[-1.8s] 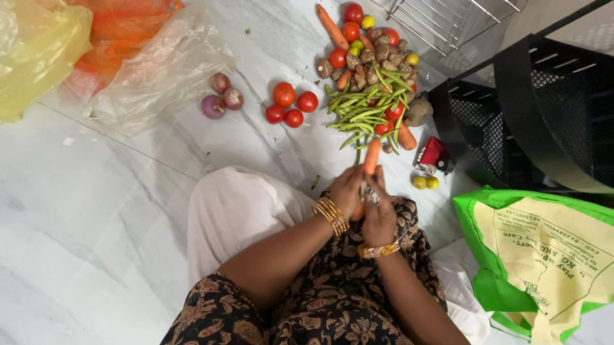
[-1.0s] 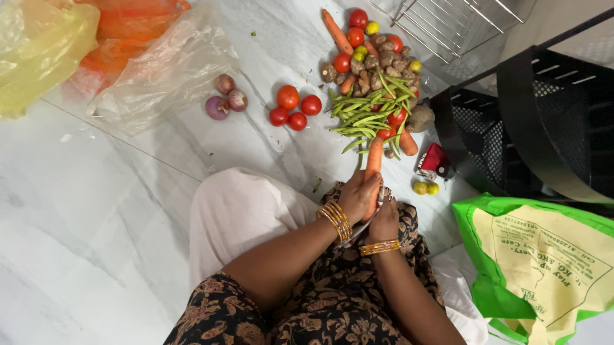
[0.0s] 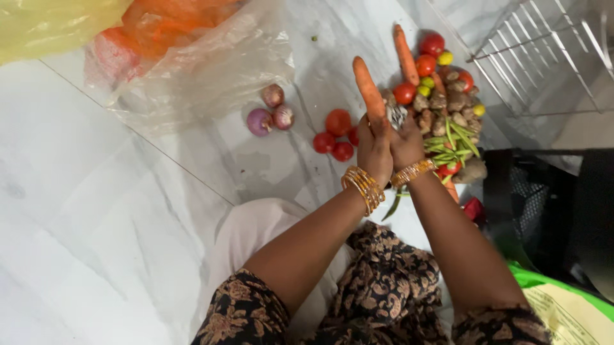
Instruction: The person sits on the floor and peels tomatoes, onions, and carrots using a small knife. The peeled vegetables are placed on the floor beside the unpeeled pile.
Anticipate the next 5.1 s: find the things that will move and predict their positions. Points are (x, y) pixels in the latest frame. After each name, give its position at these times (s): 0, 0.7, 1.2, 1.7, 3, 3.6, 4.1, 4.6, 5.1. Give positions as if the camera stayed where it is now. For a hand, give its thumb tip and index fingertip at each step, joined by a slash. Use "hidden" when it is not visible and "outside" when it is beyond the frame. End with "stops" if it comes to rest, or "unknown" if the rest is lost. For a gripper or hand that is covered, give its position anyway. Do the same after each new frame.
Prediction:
orange carrot: (372, 100) (327, 49) (300, 69) (300, 69) (337, 35) (327, 44) stops
slender orange carrot: (406, 56) (406, 56) (409, 36) (381, 45) (366, 102) (418, 163) (408, 261) (398, 298) (385, 268)
patterned wiping cloth: (396, 116) (357, 67) (415, 53) (400, 60) (357, 62) (386, 264) (405, 278) (418, 254) (356, 294)
left hand: (383, 120)/(375, 111) (390, 113)/(375, 107) (395, 123)/(387, 123) (381, 114)/(373, 115) (366, 102)/(380, 104) (405, 141)/(417, 121) (396, 229)/(403, 234) (383, 257)/(384, 266) (362, 225)/(368, 229)
right hand: (382, 122)/(383, 112) (351, 70)/(360, 59) (411, 61)/(427, 48) (390, 73)/(399, 57) (349, 68)/(364, 69) (390, 242)/(391, 234) (410, 284)/(414, 271) (418, 261)/(423, 249) (358, 301)/(357, 296)

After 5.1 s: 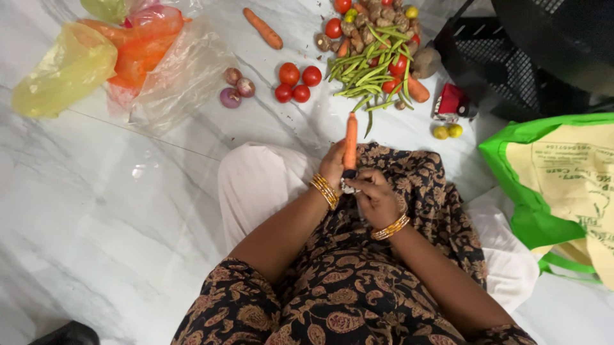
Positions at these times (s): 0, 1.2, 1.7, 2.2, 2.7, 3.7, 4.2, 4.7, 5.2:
slender orange carrot: (350, 149) (381, 167) (360, 156) (380, 179) (351, 149) (362, 149) (373, 175) (351, 150) (372, 178)
patterned wiping cloth: (349, 184) (386, 165) (366, 179) (401, 155) (355, 186) (360, 182) (406, 143) (357, 185) (400, 148)
left hand: (345, 137)/(357, 141) (377, 148)/(391, 151) (358, 143)/(363, 147) (387, 162)/(393, 164) (348, 130)/(358, 135) (354, 136)/(367, 135) (376, 160)/(383, 160) (346, 135)/(360, 139) (376, 161)/(382, 164)
right hand: (357, 191)/(348, 183) (392, 166)/(390, 158) (367, 185)/(366, 176) (405, 157)/(406, 152) (360, 196)/(357, 186) (363, 190)/(361, 182) (409, 152)/(415, 145) (362, 195)/(359, 184) (403, 153)/(405, 148)

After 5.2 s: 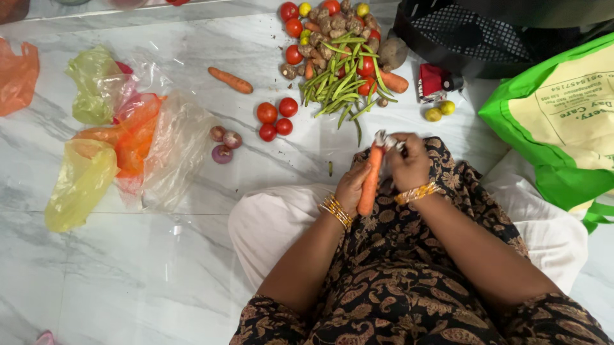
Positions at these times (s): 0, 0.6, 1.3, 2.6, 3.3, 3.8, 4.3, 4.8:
slender orange carrot: (370, 179) (345, 160) (363, 169) (374, 157) (301, 118) (275, 82) (244, 55) (237, 62)
patterned wiping cloth: (386, 142) (349, 197) (358, 170) (383, 230) (354, 124) (319, 74) (276, 49) (270, 54)
left hand: (367, 162)/(377, 162) (338, 147)/(348, 138) (357, 161)/(371, 152) (406, 169)/(393, 159) (323, 109)/(339, 106) (315, 99)/(313, 100) (324, 109)/(330, 111) (323, 113)/(336, 114)
right hand: (391, 146)/(390, 140) (357, 204)/(351, 193) (365, 176)/(359, 167) (398, 160)/(385, 157) (350, 131)/(347, 115) (310, 84)/(315, 72) (274, 61)/(277, 44) (275, 59)/(267, 51)

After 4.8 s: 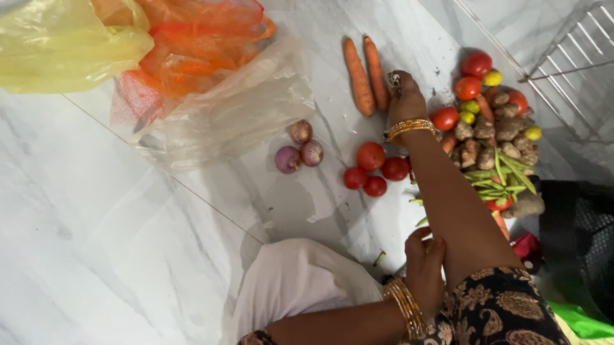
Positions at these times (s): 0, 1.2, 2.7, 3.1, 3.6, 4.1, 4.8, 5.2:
thick orange carrot: (500, 224) (482, 201) (411, 297) (401, 291) (422, 333) (431, 332) (422, 315) (416, 325)
patterned wiping cloth: (394, 81) (469, 242) (427, 321) (387, 332) (404, 328) (465, 292) (413, 327) (432, 310)
left hand: (436, 239)/(428, 231) (451, 230)/(443, 224) (418, 290)/(418, 272) (382, 272)/(397, 262) (411, 306)/(418, 294) (418, 311)/(417, 305) (412, 302)/(421, 286) (414, 304)/(417, 293)
right hand: (395, 91)/(394, 74) (483, 210)/(501, 203) (477, 312)/(467, 299) outside/(393, 332) (405, 333)/(412, 326) (462, 301)/(468, 299) (413, 334)/(420, 330) (432, 315)/(439, 309)

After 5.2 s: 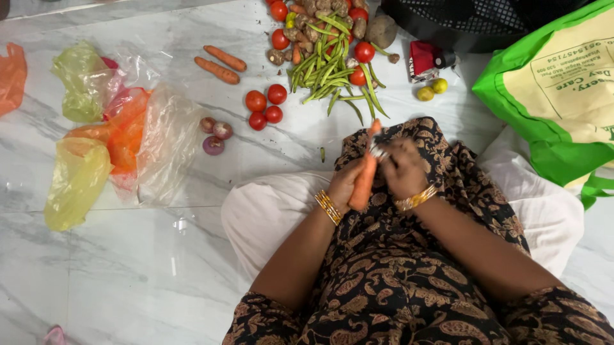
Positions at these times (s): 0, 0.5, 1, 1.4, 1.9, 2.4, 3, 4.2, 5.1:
thick orange carrot: (366, 168) (357, 158) (362, 169) (344, 153) (369, 173) (341, 148) (366, 164) (349, 144) (363, 167)
patterned wiping cloth: (377, 150) (357, 175) (374, 148) (347, 186) (393, 133) (347, 187) (381, 142) (350, 183) (378, 135)
left hand: (361, 157)/(375, 151) (352, 150)/(365, 144) (357, 158)/(372, 163) (334, 149)/(348, 142) (371, 165)/(377, 168) (324, 143)/(341, 124) (353, 153)/(374, 145) (339, 145)/(352, 137) (358, 157)/(374, 147)
right hand: (381, 154)/(380, 147) (363, 179)/(359, 172) (374, 155)/(375, 150) (355, 194)/(350, 186) (393, 140)/(395, 138) (358, 194)/(351, 186) (380, 147)/(380, 138) (351, 192)/(349, 183) (379, 141)/(380, 135)

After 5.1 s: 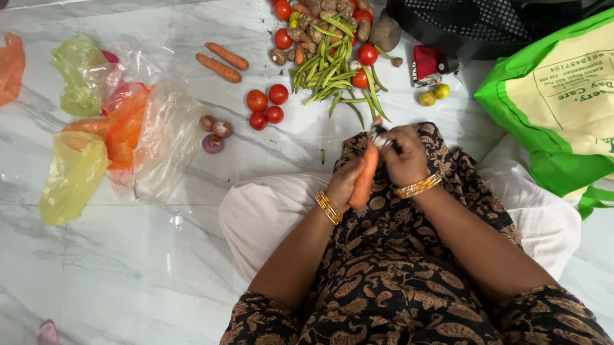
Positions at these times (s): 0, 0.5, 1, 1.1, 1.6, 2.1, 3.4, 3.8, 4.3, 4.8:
thick orange carrot: (366, 170) (358, 160) (346, 147) (339, 135) (268, 86) (216, 44) (206, 44) stops
small orange carrot: (299, 55) (299, 55) (299, 55) (299, 55) (299, 55) (299, 55) hidden hidden (328, 79) (351, 120)
patterned wiping cloth: (380, 138) (360, 171) (374, 148) (374, 146) (342, 101) (270, 42) (368, 15) (362, 2) (332, 100) (407, 142)
left hand: (360, 160)/(375, 150) (352, 157)/(368, 152) (354, 134)/(360, 134) (351, 121)/(354, 123) (309, 86)/(315, 81) (277, 77)/(273, 76) (269, 77)/(273, 72) (265, 71)/(271, 65) (324, 70)/(337, 70) (341, 112)/(356, 111)
right hand: (381, 144)/(382, 138) (362, 175)/(361, 169) (371, 154)/(369, 147) (368, 151)/(365, 146) (335, 113)/(335, 96) (262, 53)/(272, 37) (325, 49)/(321, 53) (318, 30)/(310, 33) (327, 97)/(314, 82) (419, 123)/(416, 114)

